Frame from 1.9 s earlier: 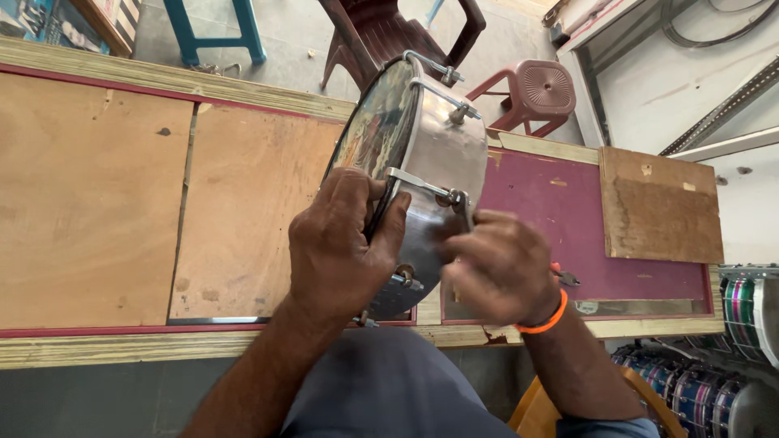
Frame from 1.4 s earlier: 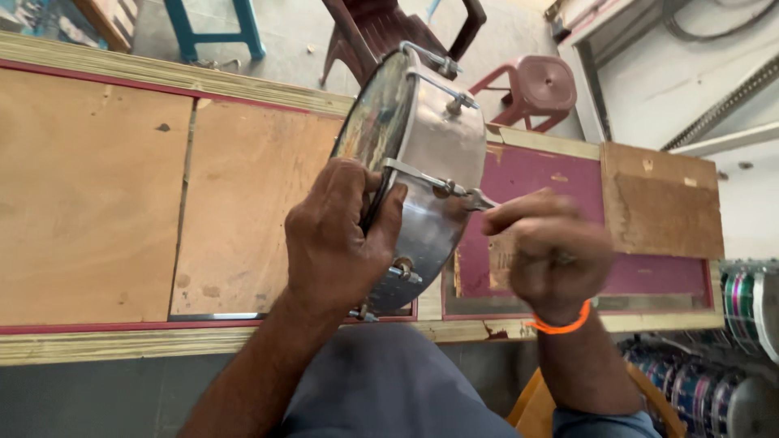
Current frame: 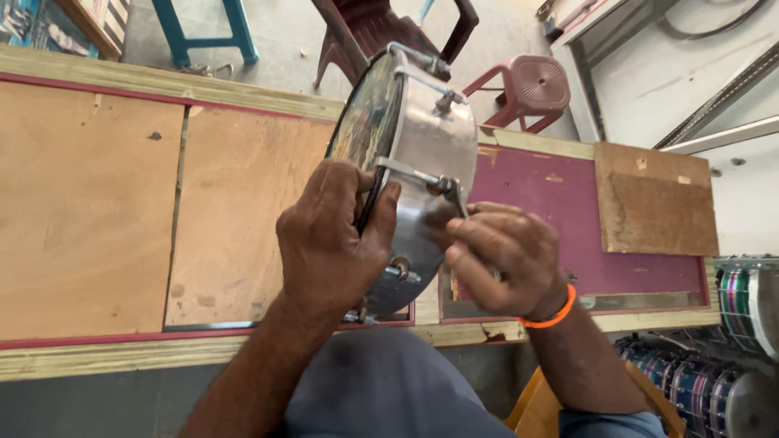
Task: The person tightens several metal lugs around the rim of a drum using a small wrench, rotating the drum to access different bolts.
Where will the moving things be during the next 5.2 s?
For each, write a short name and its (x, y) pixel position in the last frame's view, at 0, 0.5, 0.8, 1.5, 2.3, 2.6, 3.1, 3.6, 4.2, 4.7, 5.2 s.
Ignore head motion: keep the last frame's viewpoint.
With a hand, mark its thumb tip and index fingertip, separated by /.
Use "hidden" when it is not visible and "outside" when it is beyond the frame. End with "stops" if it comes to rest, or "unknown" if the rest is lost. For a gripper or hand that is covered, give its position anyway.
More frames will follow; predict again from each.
steel drum with lugs: (405, 170) (405, 189) (404, 177) (396, 170) (403, 176) (395, 179) (402, 200) (393, 173) (397, 157) stops
small metal wrench: (463, 214) (490, 128) (505, 210) (491, 206) (475, 203) (475, 146) (483, 132) (490, 162) (500, 206) (448, 202) (510, 129)
left hand: (391, 186)/(362, 195) (392, 209)/(366, 215) (393, 188)/(364, 197) (404, 198)/(378, 199) (401, 191)/(372, 196) (393, 200)/(365, 205) (373, 226)/(349, 239) (354, 253)/(334, 233) (371, 185)/(357, 147) (385, 178)/(368, 145) (386, 174)/(369, 148)
right hand: (450, 244)/(456, 250) (515, 80)/(504, 86) (534, 245)/(532, 245) (496, 119)/(488, 132) (489, 222)/(493, 229) (493, 99)/(485, 101) (446, 142)/(458, 137) (419, 183)/(441, 170) (519, 215)/(533, 209) (423, 239)/(420, 245) (534, 101)/(531, 107)

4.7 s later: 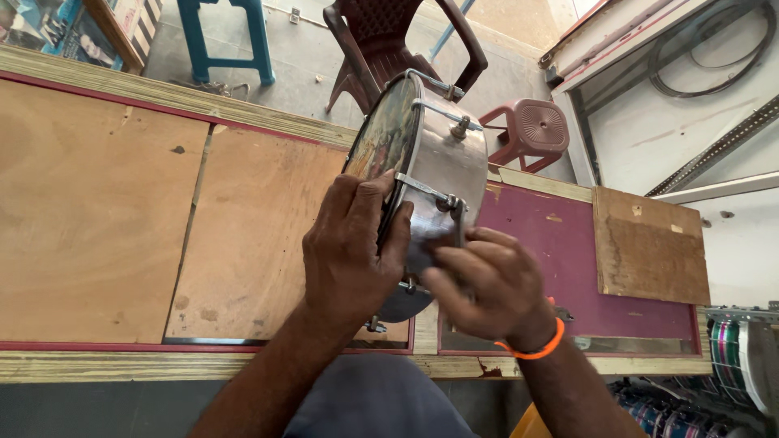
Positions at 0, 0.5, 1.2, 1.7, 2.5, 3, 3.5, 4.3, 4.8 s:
steel drum with lugs: (417, 185) (417, 190) (424, 187) (408, 192) (426, 197) (423, 192) (420, 198) (414, 228) (412, 208)
small metal wrench: (461, 234) (523, 170) (464, 235) (517, 176) (502, 175) (476, 231) (494, 171) (488, 176) (493, 206)
left hand: (404, 207)/(391, 176) (404, 204)/(391, 178) (414, 206)/(406, 168) (406, 204)/(397, 168) (422, 213)/(419, 179) (424, 208)/(418, 173) (425, 216)/(423, 178) (364, 257)/(356, 242) (348, 278)/(343, 258)
right hand: (435, 268)/(433, 273) (547, 147)/(543, 152) (432, 265)/(437, 274) (550, 146)/(544, 146) (536, 121)/(515, 132) (449, 260)/(461, 270) (529, 110)/(507, 134) (448, 182)/(461, 176) (425, 223)/(449, 213)

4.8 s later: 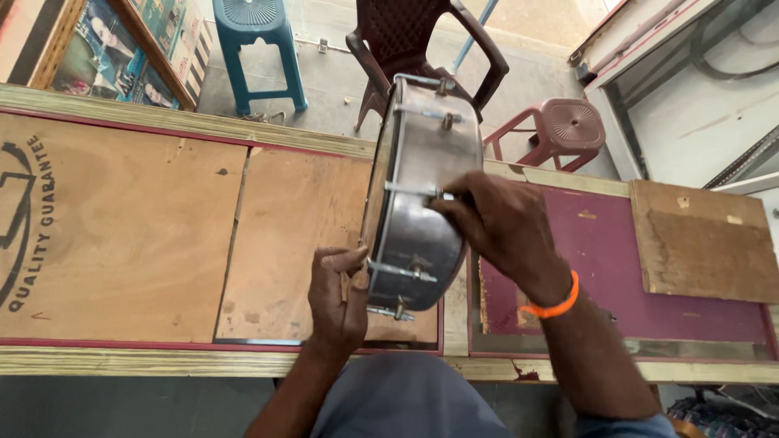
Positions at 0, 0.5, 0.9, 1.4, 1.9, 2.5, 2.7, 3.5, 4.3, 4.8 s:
steel drum with lugs: (420, 195) (417, 191) (418, 185) (420, 184) (427, 180) (421, 189) (431, 184) (426, 195) (424, 192) (409, 228)
small metal wrench: (495, 187) (501, 216) (475, 214) (470, 203) (484, 207) (525, 127) (495, 208) (508, 197) (475, 167) hidden
left hand: (368, 264)/(363, 244) (405, 220)/(383, 198) (401, 214)/(385, 190) (406, 218)/(391, 181) (401, 213)/(389, 176) (407, 218)/(398, 183) (413, 217)/(403, 180) (408, 223)/(397, 180) (409, 224)/(397, 182) (381, 311)/(366, 271)
right hand: (431, 205)/(452, 194) (518, 177)/(511, 173) (475, 247)/(480, 243) (472, 204)/(475, 213) (489, 245)/(492, 240) (515, 120)/(508, 121) (524, 223)/(524, 214) (532, 187)/(526, 188) (487, 114)/(481, 129) (445, 224)/(458, 219)

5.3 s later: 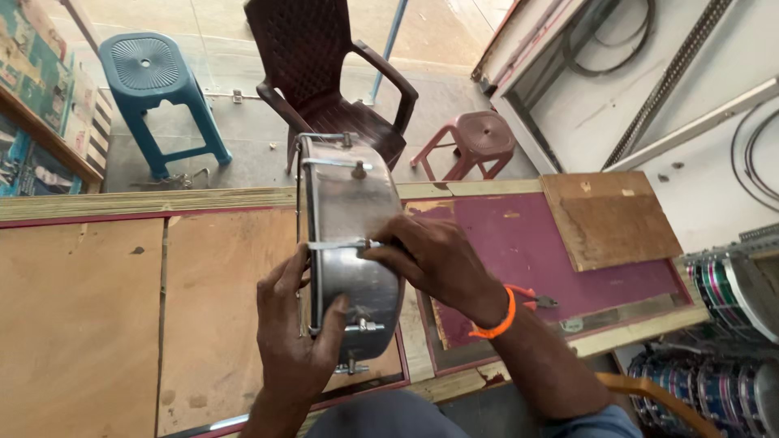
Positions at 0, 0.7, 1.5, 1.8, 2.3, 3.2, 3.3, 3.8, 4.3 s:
steel drum with lugs: (351, 243) (334, 240) (327, 243) (331, 237) (330, 231) stops
small metal wrench: hidden (393, 251) (395, 198) (417, 237) (392, 271) (402, 251) (400, 252) (391, 178) (396, 238)
left hand: (337, 299)/(301, 255) (324, 267)/(304, 229) (318, 271)/(293, 232) (326, 266)/(302, 238) (335, 264)/(314, 232) (335, 259)/(316, 228) (338, 258)/(318, 226) (338, 247)/(320, 215) (341, 246)/(313, 210)
right hand: (367, 257)/(384, 241) (400, 274)/(408, 268) (405, 181)/(408, 172) (445, 241)/(450, 226) (370, 309)/(369, 317) (401, 300)/(413, 290) (385, 290)/(399, 295) (380, 124)/(378, 142) (400, 279)/(411, 267)

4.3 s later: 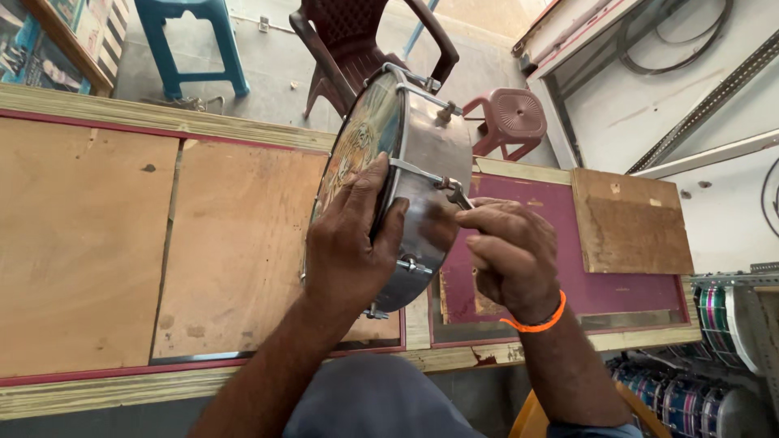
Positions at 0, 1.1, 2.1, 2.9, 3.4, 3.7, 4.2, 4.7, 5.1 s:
steel drum with lugs: (399, 183) (408, 198) (395, 171) (401, 193) (406, 180) (393, 196) (391, 192) (379, 187) (337, 161)
small metal wrench: (466, 204) (504, 160) (465, 188) (475, 124) (581, 133) (573, 133) (562, 131) (465, 224) (422, 243)
left hand: (400, 201)/(382, 155) (393, 196)/(382, 155) (407, 191)/(390, 141) (320, 206)/(253, 137) (360, 201)/(352, 165) (347, 191)/(343, 161) (327, 197)/(322, 168) (311, 189)/(308, 165) (254, 186)/(251, 160)
right hand: (462, 248)/(475, 238) (582, 115)/(540, 129) (440, 236)/(466, 237) (501, 69)/(473, 105) (701, 123)/(632, 128) (469, 95)/(446, 115) (549, 103)/(524, 111) (462, 205)/(455, 191) (413, 261)/(414, 256)

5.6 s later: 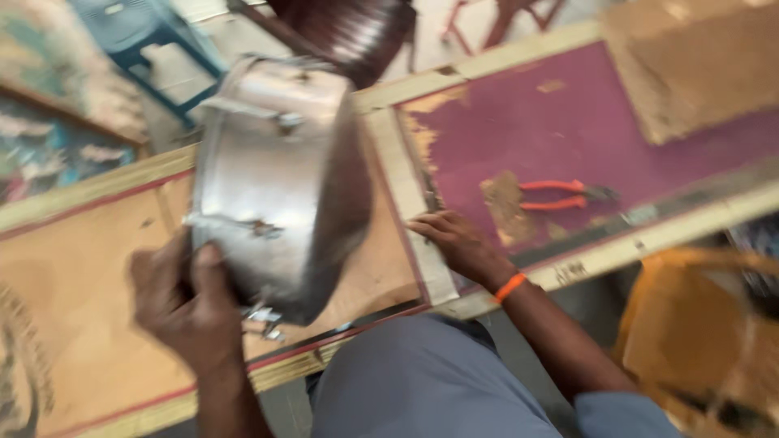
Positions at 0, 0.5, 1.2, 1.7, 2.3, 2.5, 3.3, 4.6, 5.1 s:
steel drum with lugs: (280, 195) (287, 180) (330, 170) (329, 161) (304, 175) (309, 175) (304, 190) (297, 210) (297, 209)
red-handled pliers: (570, 195) (564, 188) (552, 177) hidden (95, 260) hidden hidden hidden (555, 185)
left hand: (207, 245)/(190, 233) (232, 250)/(211, 225) (281, 193)/(263, 164) (298, 180)/(280, 153) (280, 184)/(257, 154) (283, 188)/(259, 159) (253, 197)/(233, 179) (237, 206)/(235, 204) (231, 257)/(216, 245)
right hand: (437, 234)/(416, 224) (566, 169)/(590, 165) (552, 155)/(544, 144) (528, 104)/(507, 62) (407, 71)/(361, 75) (417, 105)/(384, 71) (390, 31)/(383, 2) (311, 117)/(295, 78) (543, 161)/(540, 143)

